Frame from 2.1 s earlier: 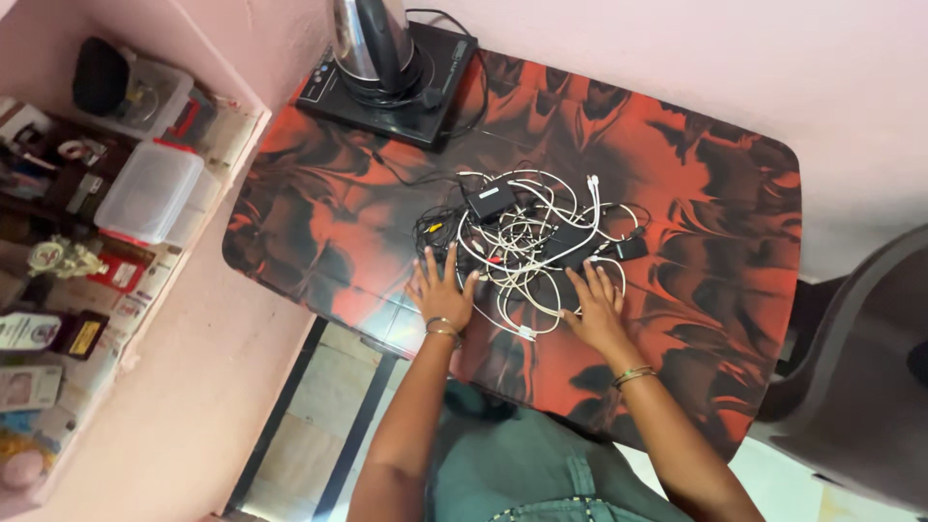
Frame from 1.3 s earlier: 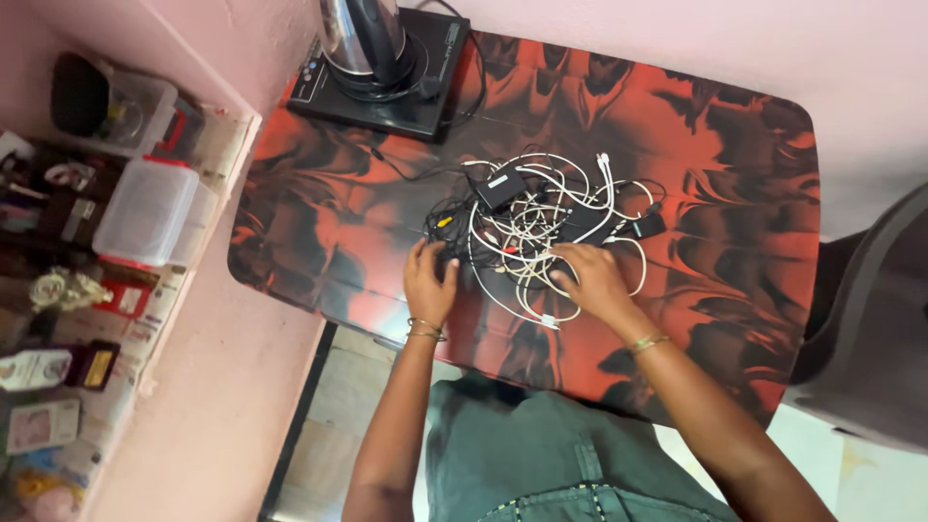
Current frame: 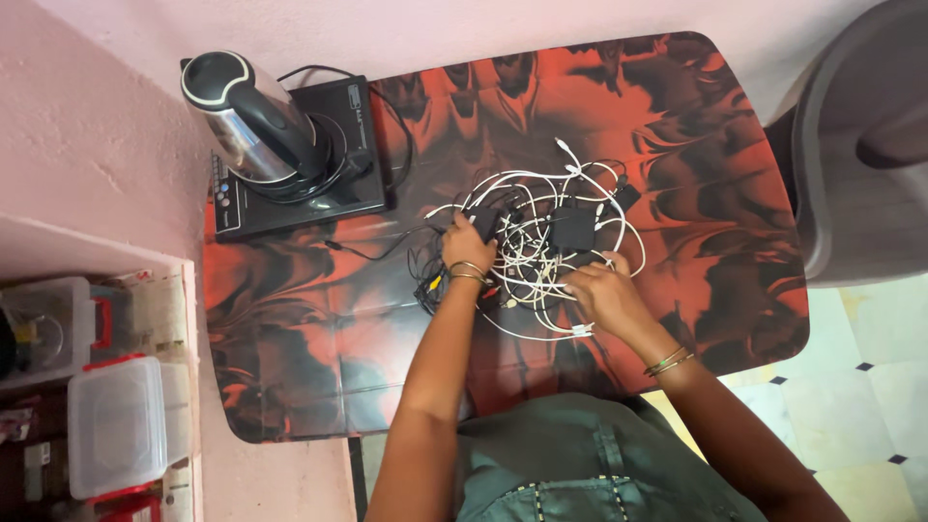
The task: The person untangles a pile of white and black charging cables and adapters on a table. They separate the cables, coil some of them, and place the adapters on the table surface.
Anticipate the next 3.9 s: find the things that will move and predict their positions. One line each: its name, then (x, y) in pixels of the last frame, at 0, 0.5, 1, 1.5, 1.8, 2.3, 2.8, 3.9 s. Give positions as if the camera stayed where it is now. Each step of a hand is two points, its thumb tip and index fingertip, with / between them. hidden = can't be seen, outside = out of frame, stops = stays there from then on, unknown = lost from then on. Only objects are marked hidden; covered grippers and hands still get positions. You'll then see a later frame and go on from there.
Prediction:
small black power adapter: (486, 222) (441, 187) (440, 212) (187, 359) (156, 405) (352, 264) (510, 282) (414, 254)
tangle of white cables: (539, 249) (548, 243) (556, 257) stops
left hand: (497, 243)/(458, 217) (455, 213)/(453, 193) (483, 223)/(456, 179) (202, 345)/(151, 315) (154, 390)/(111, 368) (305, 271)/(366, 195) (471, 241)/(538, 253) (401, 254)/(388, 222)
right hand: (573, 291)/(568, 285) (604, 288)/(601, 281) (551, 247)/(547, 209) (590, 198)/(591, 192) (587, 199)/(587, 195) (518, 293)/(484, 257) (567, 297)/(560, 290) (644, 240)/(627, 245)

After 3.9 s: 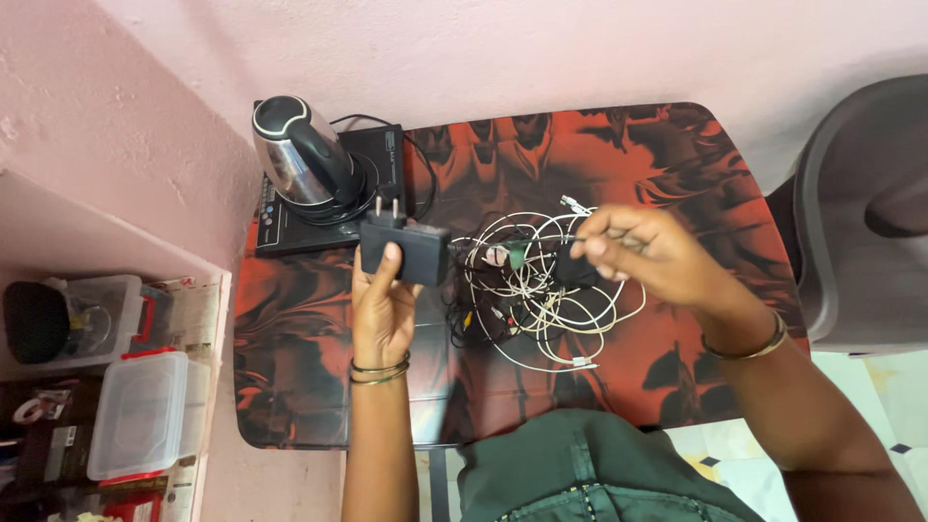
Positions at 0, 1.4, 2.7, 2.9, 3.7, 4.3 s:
small black power adapter: (405, 252) (260, 323) (454, 309) (428, 290) (504, 273) (507, 253)
left hand: (391, 249)/(385, 225) (261, 353)/(213, 275) (458, 313)/(449, 279) (429, 296)/(424, 259) (502, 283)/(497, 240) (506, 255)/(505, 252)
right hand: (590, 244)/(580, 251) (483, 275)/(491, 271) (536, 243)/(530, 237) (556, 218)/(542, 217) (554, 328)/(556, 324) (524, 398)/(543, 398)

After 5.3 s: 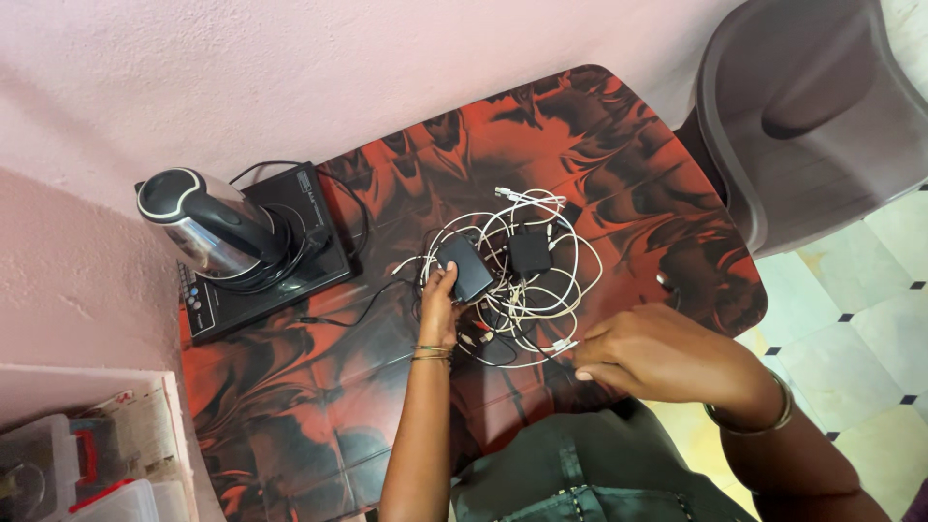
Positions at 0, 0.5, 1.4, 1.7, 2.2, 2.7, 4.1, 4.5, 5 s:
small black power adapter: (465, 268) (525, 293) (468, 269) (511, 271) (492, 270) (485, 274) (495, 279) (494, 277) (514, 291)
left hand: (453, 263)/(458, 272) (516, 289)/(511, 278) (461, 269)/(450, 266) (506, 280)/(489, 273) (502, 282)/(484, 281) (501, 280)/(479, 288) (508, 290)/(484, 298) (499, 285)/(485, 289) (512, 292)/(498, 288)
right hand: (585, 379)/(594, 371) (541, 215)/(548, 214) (544, 336)/(538, 329) (530, 266)/(539, 240) (508, 273)/(506, 246) (506, 278)/(499, 247) (520, 279)/(513, 259) (512, 284)/(503, 273) (518, 255)/(512, 244)

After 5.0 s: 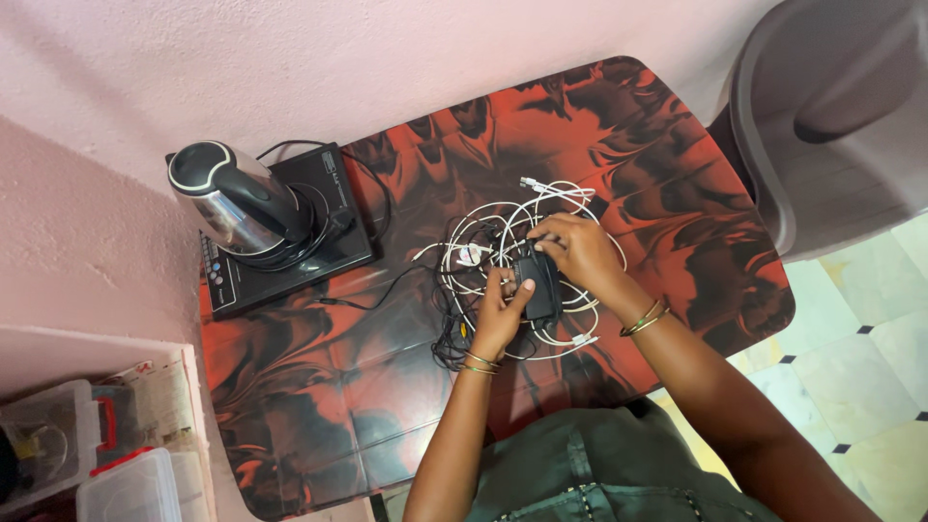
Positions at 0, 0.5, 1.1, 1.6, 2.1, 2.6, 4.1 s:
small black power adapter: (535, 284) (531, 285) (634, 214) (669, 93) (634, 104) stops
large square black power adapter: (556, 239) (556, 239) (556, 239) (556, 239) (556, 239) (556, 239) (651, 219)
black AV cable with colored plugs: (455, 339) (455, 339) (455, 339) (455, 339) (455, 339) (455, 339) (476, 335)
left hand: (532, 285)/(518, 280) (520, 281)/(519, 284) (621, 210)/(615, 214) (633, 218)/(641, 218) (634, 225)/(633, 227) (630, 223)/(628, 223) (507, 322)/(514, 319)
right hand: (541, 248)/(535, 236) (559, 253)/(550, 240) (648, 213)/(633, 207) (681, 89)/(674, 89) (639, 99)/(640, 96) (665, 82)/(663, 83) (680, 235)/(655, 192)

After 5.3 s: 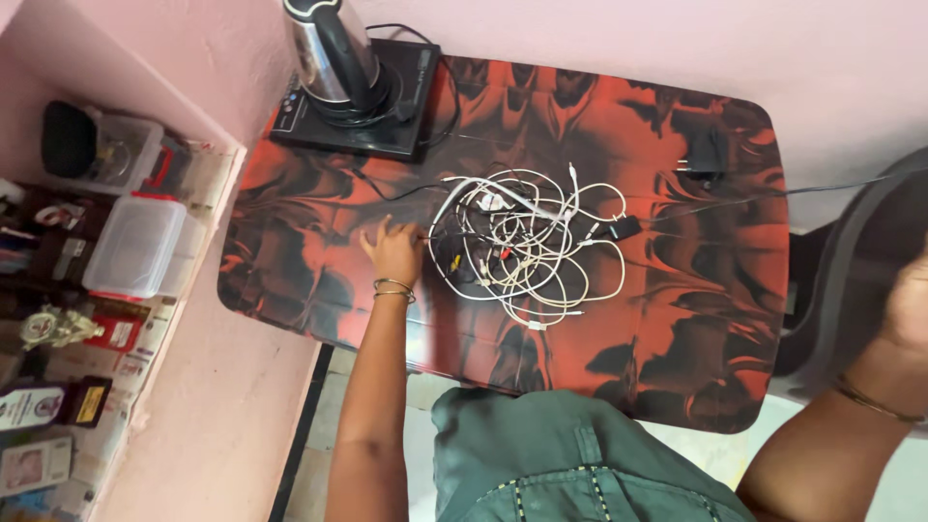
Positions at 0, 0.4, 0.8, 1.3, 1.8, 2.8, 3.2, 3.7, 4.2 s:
large square black power adapter: hidden (907, 217) (895, 246) (821, 278) (590, 264) (810, 219) (857, 236) outside hidden
black AV cable with colored plugs: (455, 261) (460, 266) (448, 253) (473, 265) (477, 257) (485, 242) (488, 231) (478, 236) (490, 238)
left hand: (422, 240)/(421, 236) (415, 245)/(420, 235) (503, 262)/(491, 229) (478, 221)/(473, 229) (584, 203)/(568, 200) (498, 212)/(493, 198) (458, 205)/(462, 191) (405, 215)/(395, 193) (353, 218)/(365, 228)
right hand: outside outside/(901, 214) outside/(884, 225) (903, 297)/(802, 249) (623, 242)/(581, 231) (895, 222)/(798, 190) outside/(853, 206) outside unknown

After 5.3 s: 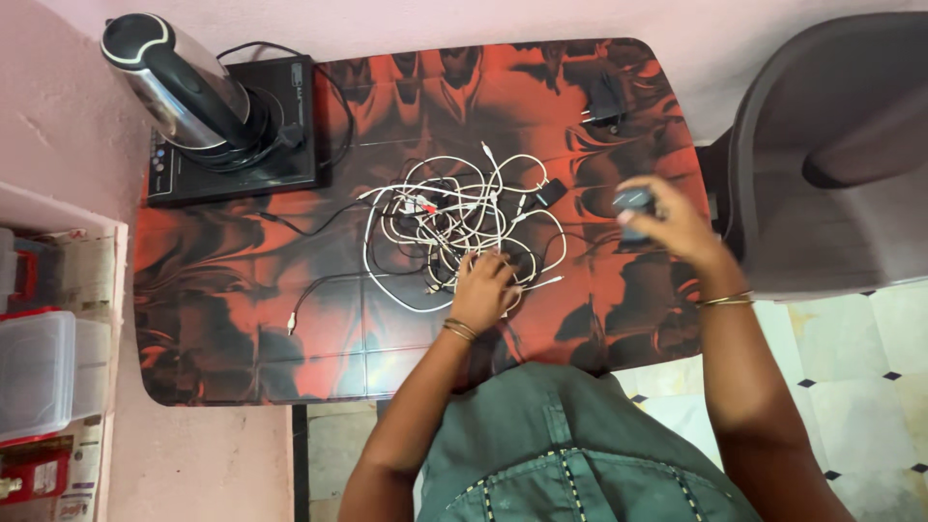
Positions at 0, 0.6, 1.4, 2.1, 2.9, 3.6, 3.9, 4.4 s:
large square black power adapter: (635, 213) (609, 270) (613, 278) stops
black AV cable with colored plugs: (420, 265) (430, 257) (420, 251) (414, 248) (402, 220) (414, 227) (419, 226) (411, 228)
left hand: (510, 285)/(507, 268) (455, 261)/(451, 254) (447, 249)/(451, 241) (477, 231)/(476, 237) (290, 233)/(291, 222) (257, 257)/(259, 253) (251, 270)/(254, 264) (311, 258)/(263, 265)
right hand: (628, 220)/(626, 194) (599, 289)/(608, 252) (506, 265)/(500, 256) (506, 265)/(510, 261) (589, 229)/(590, 230) (620, 216)/(612, 216) (658, 205)/(653, 201) (635, 207)/(627, 206)

